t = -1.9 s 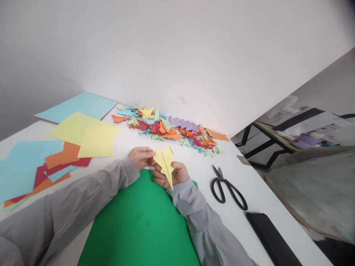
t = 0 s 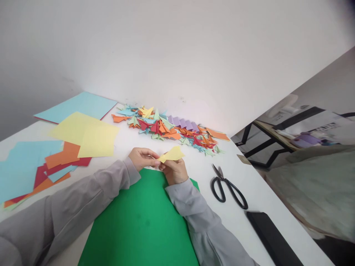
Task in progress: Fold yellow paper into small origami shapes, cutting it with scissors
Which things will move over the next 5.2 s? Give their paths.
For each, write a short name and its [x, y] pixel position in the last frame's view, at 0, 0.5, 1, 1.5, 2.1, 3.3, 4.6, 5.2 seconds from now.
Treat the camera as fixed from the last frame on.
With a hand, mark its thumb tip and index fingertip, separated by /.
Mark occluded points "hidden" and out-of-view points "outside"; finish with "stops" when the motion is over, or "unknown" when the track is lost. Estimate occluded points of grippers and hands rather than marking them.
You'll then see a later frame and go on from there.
yellow paper airplane: [172, 155] [175, 154] [176, 151] [176, 152] [176, 155] [174, 154] [178, 153] [179, 153]
left hand: [161, 163]/[159, 158] [161, 157]/[160, 166] [162, 163]/[159, 162] [160, 162]/[157, 166] [157, 153]/[155, 152] [155, 153]/[154, 153] [159, 160]/[157, 165] [159, 156]/[154, 162]
right hand: [162, 161]/[164, 157] [166, 160]/[168, 157] [170, 159]/[173, 155] [169, 159]/[173, 155] [167, 157]/[172, 153] [168, 157]/[172, 154] [170, 159]/[173, 153] [172, 159]/[173, 152]

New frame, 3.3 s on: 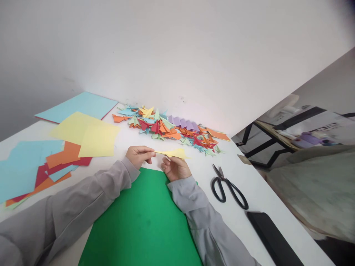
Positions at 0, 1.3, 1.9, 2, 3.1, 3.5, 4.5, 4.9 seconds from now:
yellow paper airplane: [174, 154] [179, 152] [179, 152] [179, 153] [167, 149] [169, 154] [175, 152] [175, 151]
left hand: [156, 153]/[155, 152] [160, 160]/[158, 165] [159, 155]/[154, 162] [160, 156]/[158, 156] [159, 157]/[158, 162] [159, 160]/[163, 165] [162, 163]/[160, 167] [163, 165]/[158, 170]
right hand: [168, 156]/[172, 153] [171, 159]/[173, 153] [172, 158]/[174, 152] [171, 159]/[172, 153] [164, 158]/[164, 155] [157, 162]/[155, 155] [162, 156]/[159, 157] [161, 157]/[161, 161]

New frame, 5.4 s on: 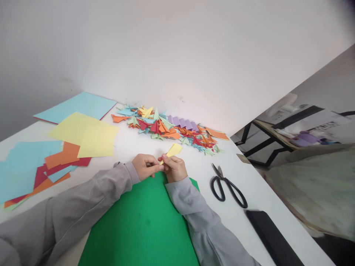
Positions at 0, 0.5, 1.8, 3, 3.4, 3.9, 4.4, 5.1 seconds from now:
left hand: [163, 167]/[159, 171] [162, 164]/[158, 168] [159, 162]/[158, 166] [157, 162]/[158, 164] [157, 161]/[158, 163] [155, 161]/[157, 165] [158, 162]/[158, 164] [159, 164]/[157, 161]
right hand: [162, 154]/[163, 162] [162, 155]/[159, 158] [168, 152]/[165, 154] stops

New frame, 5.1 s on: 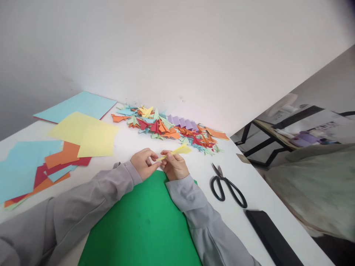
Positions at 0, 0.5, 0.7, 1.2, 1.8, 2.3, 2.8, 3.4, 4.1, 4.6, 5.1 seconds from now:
yellow paper airplane: [180, 150] [168, 145] [166, 143] [170, 149] [172, 154] [173, 156] [175, 155] [174, 152] [164, 145] [160, 129] [157, 117]
left hand: [159, 164]/[157, 160] [157, 155]/[159, 157] [156, 154]/[157, 156] [156, 158]/[161, 156] [157, 158]/[163, 158] [160, 163]/[167, 164] [161, 164]/[164, 167] [155, 156]/[156, 161] [153, 156]/[153, 161] [152, 155]/[152, 163] [150, 160]/[154, 163]
right hand: [167, 153]/[164, 153] [175, 148]/[164, 149] [164, 152]/[164, 156] [162, 154]/[162, 155] [162, 159]/[166, 154] [170, 162]/[170, 159] [175, 162]/[175, 158] [170, 154]/[172, 154] [154, 148]/[157, 141] unknown

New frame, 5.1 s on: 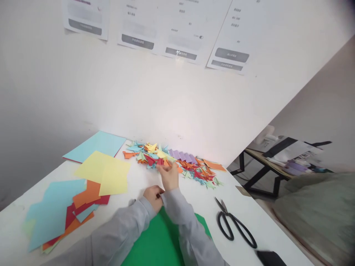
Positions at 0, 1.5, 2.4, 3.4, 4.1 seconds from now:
yellow paper airplane: [164, 155] [145, 158] stops
small yellow paper sheet: [115, 178] [115, 172] [166, 197] [164, 190] [161, 190]
left hand: [163, 197]/[166, 200] [128, 192]/[132, 181] [166, 202]/[173, 197] [165, 206]/[163, 196] [161, 192]/[152, 173]
right hand: [158, 169]/[164, 164] [177, 192]/[175, 193] [168, 201]/[166, 189] [168, 206]/[169, 193] [171, 197]/[176, 184]

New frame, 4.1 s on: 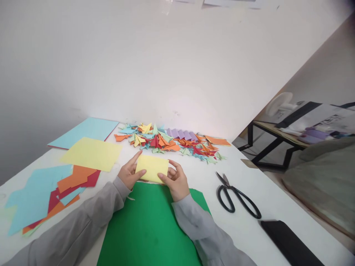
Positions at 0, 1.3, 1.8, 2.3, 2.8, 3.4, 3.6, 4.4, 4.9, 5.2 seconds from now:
small yellow paper sheet: [152, 168] [152, 173] [152, 176] [151, 179] [154, 172] [155, 200] [152, 198] [151, 171] stops
left hand: [147, 170]/[140, 152] [149, 172]/[148, 167] [140, 165]/[155, 164] [143, 174]/[155, 163] [147, 176]/[152, 168] [148, 172]/[153, 172] [149, 172]/[155, 171] [142, 170]/[139, 153] [140, 167]/[138, 154] [140, 166]/[139, 155]
right hand: [160, 174]/[167, 161] [160, 173]/[160, 172] [162, 171]/[160, 167] [162, 171]/[159, 166] [163, 171]/[164, 168] [159, 178]/[157, 175] [160, 177]/[156, 173] unknown

